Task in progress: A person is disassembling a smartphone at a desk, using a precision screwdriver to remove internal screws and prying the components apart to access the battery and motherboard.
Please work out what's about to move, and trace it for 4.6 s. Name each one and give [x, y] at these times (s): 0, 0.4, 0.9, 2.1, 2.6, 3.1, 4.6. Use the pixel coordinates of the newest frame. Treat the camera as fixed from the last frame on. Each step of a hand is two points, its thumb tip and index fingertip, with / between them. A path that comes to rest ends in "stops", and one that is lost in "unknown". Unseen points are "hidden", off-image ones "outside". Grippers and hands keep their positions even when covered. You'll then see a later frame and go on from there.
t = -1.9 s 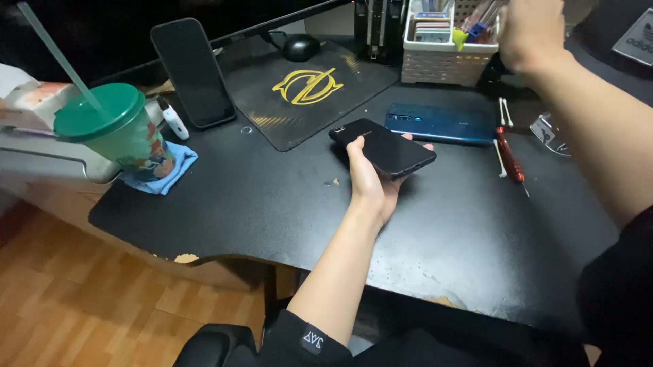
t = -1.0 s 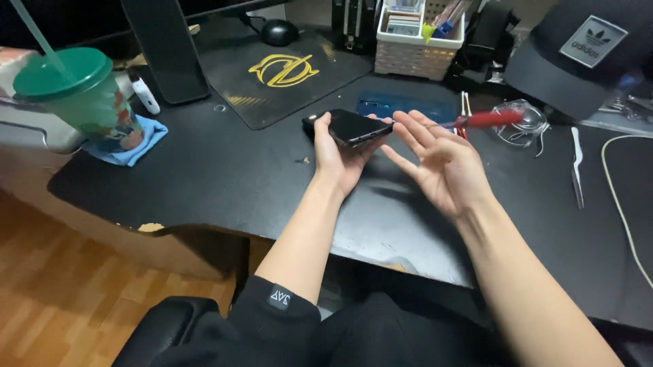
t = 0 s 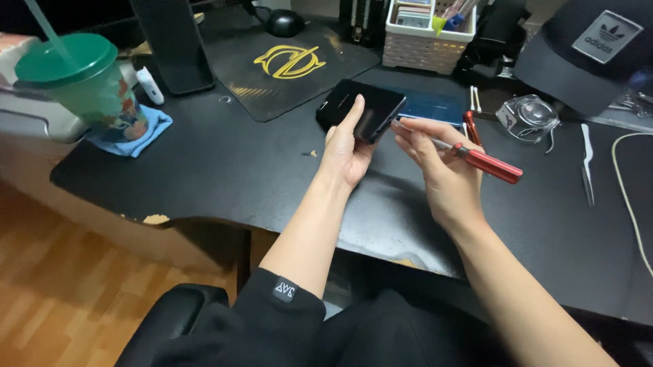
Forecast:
black smartphone: [362, 109] [359, 108] [338, 104] [358, 107] [360, 108] [365, 109] [339, 119]
long red-handled screwdriver: [467, 154] [466, 157] [437, 164] [442, 171] [441, 170] [443, 161] [384, 214]
left hand: [362, 95]/[359, 110] [370, 96]/[355, 105] [345, 82]/[354, 106] [359, 84]/[342, 105] [361, 88]/[345, 107] [367, 95]/[368, 110] [336, 105]/[355, 115]
right hand: [410, 128]/[403, 118] [406, 133]/[401, 124] [382, 140]/[380, 124] [385, 144]/[378, 137] [384, 142]/[378, 134] [382, 144]/[381, 128] [367, 176]/[356, 166]

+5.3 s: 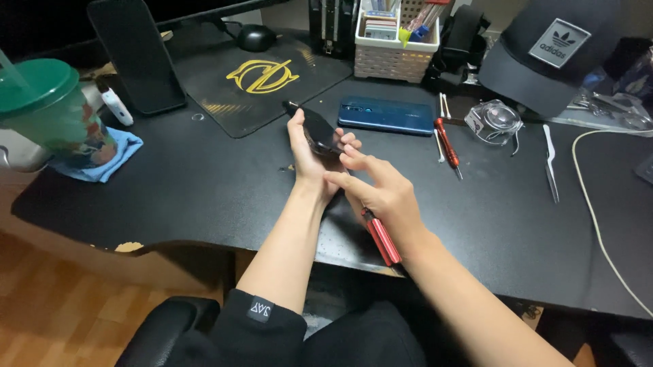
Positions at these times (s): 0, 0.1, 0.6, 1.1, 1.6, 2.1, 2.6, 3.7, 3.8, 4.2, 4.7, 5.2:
black smartphone: [317, 129] [316, 130] [319, 128] [320, 128] [320, 129] [317, 130] [317, 130] [318, 117] [321, 113] [353, 119] [361, 122] [372, 124]
long red-handled screwdriver: [371, 219] [371, 218] [376, 218] [376, 216] [373, 215] [377, 216] [377, 216] [381, 208] [384, 205] [418, 157] [435, 146] [445, 129]
left hand: [303, 110]/[333, 130] [299, 112]/[332, 129] [297, 109]/[342, 129] [303, 109]/[339, 125] [301, 112]/[337, 128] [295, 114]/[337, 133] [295, 115]/[337, 134] [317, 106]/[300, 108] [323, 106]/[299, 101] [368, 116]/[333, 93] [381, 123]/[346, 100] [390, 126]/[359, 106]
right hand: [351, 177]/[329, 178] [352, 177]/[330, 179] [354, 176]/[333, 178] [352, 171]/[335, 168] [351, 169]/[333, 168] [348, 174]/[332, 178] [355, 172]/[335, 175] [357, 164]/[341, 162] [356, 163]/[343, 154] [370, 152]/[372, 145] [383, 145]/[384, 140] [393, 131]/[394, 128]

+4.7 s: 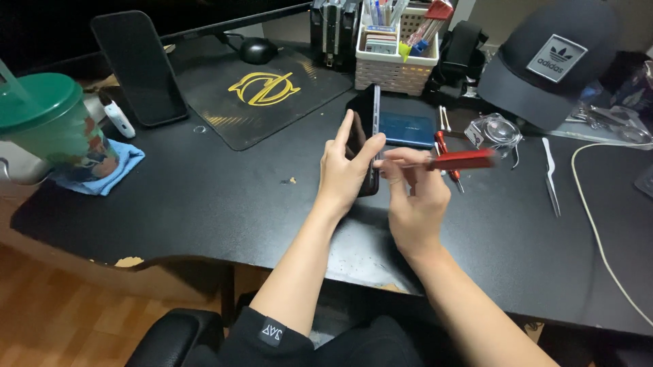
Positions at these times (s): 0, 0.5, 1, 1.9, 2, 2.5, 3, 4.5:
black smartphone: [365, 136] [376, 138] [382, 146] [396, 155] [398, 156] [401, 159] [401, 158] [393, 154]
long red-handled screwdriver: [440, 162] [449, 145] [472, 101] [501, 111] [504, 112] [494, 107] [490, 114] [484, 140]
left hand: [385, 138]/[350, 113] [394, 141]/[362, 119] [404, 165]/[368, 119] [407, 180]/[383, 127] [408, 181]/[385, 129] [410, 189]/[390, 135] [410, 186]/[389, 134] [401, 175]/[380, 125]
right hand: [388, 160]/[389, 155] [398, 146]/[399, 143] [415, 113]/[418, 111] [451, 114]/[449, 114] [454, 113]/[451, 112] [450, 114]/[450, 115] [445, 119]/[441, 119] [470, 138]/[511, 132]

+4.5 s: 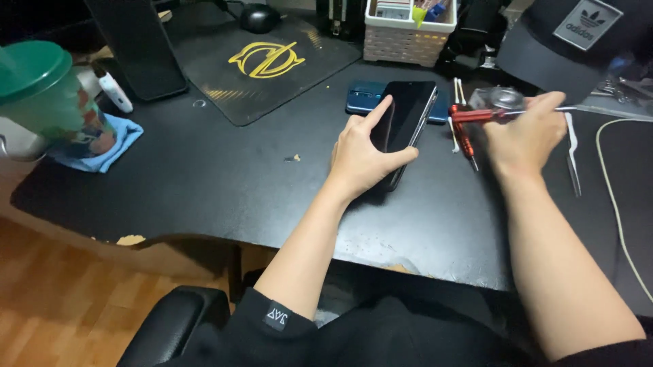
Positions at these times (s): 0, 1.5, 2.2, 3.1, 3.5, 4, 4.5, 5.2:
long red-handled screwdriver: [502, 114] [544, 100] [582, 109] [576, 64] [583, 67] [569, 71] [552, 64] [557, 64]
right hand: [486, 112]/[532, 105] [555, 85]/[556, 100] [567, 84]/[557, 75] [538, 90]/[536, 87] [542, 91]/[554, 83] [525, 98]/[538, 91] [517, 96]/[529, 92] [519, 95]/[531, 88]

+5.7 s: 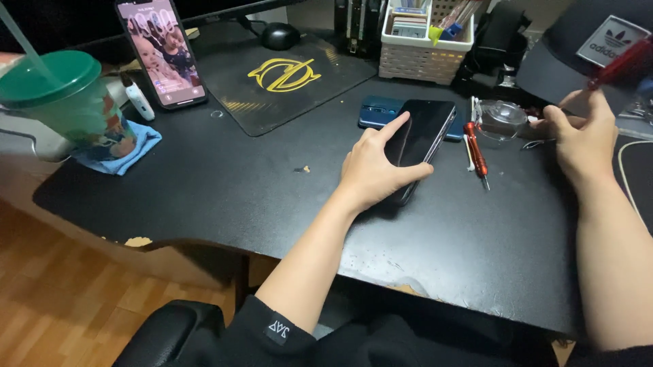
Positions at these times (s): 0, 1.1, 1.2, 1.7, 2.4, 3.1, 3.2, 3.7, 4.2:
long red-handled screwdriver: [598, 82] [590, 59] [584, 61] [580, 69] [608, 80] [633, 91] [631, 92] [631, 87] [632, 84]
clear plastic holder with round center: [502, 119] [501, 119] [501, 119] [501, 119] [515, 127] [523, 128] stops
right hand: [549, 113]/[564, 107] [537, 79]/[553, 75] [533, 82]/[549, 80] [529, 87]/[543, 85] [557, 99]/[568, 98] [581, 84]/[587, 92] stops

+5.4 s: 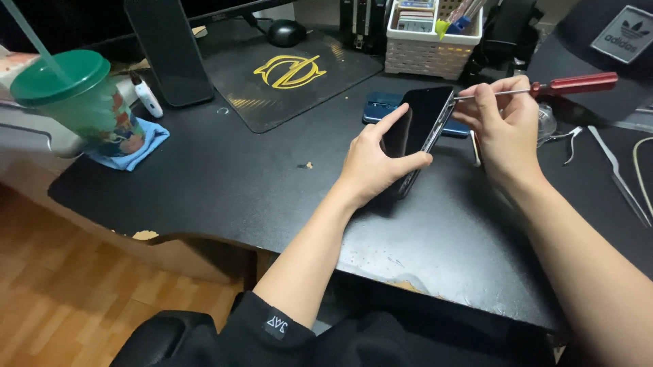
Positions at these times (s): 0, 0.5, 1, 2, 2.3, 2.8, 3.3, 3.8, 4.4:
black smartphone: [419, 133] [405, 118] [383, 109] [357, 113] [354, 118] [354, 127] [350, 125] [345, 125] [347, 117]
long red-handled screwdriver: [539, 89] [498, 98] [445, 169] [454, 180] [454, 182] [447, 186] [446, 186] [432, 199] [431, 200]
left hand: [427, 158]/[408, 104] [416, 141]/[389, 96] [389, 115]/[369, 94] [355, 105]/[345, 101] [349, 107]/[354, 110] [333, 105]/[369, 132] [321, 106]/[368, 122] [316, 109]/[365, 114] [320, 102]/[371, 103]
right hand: [480, 84]/[487, 92] [437, 103]/[445, 110] [397, 140]/[409, 137] [397, 148]/[411, 165] [399, 149]/[414, 168] [398, 155]/[402, 174] [407, 155]/[415, 178] [390, 156]/[409, 173] [392, 154]/[401, 164]

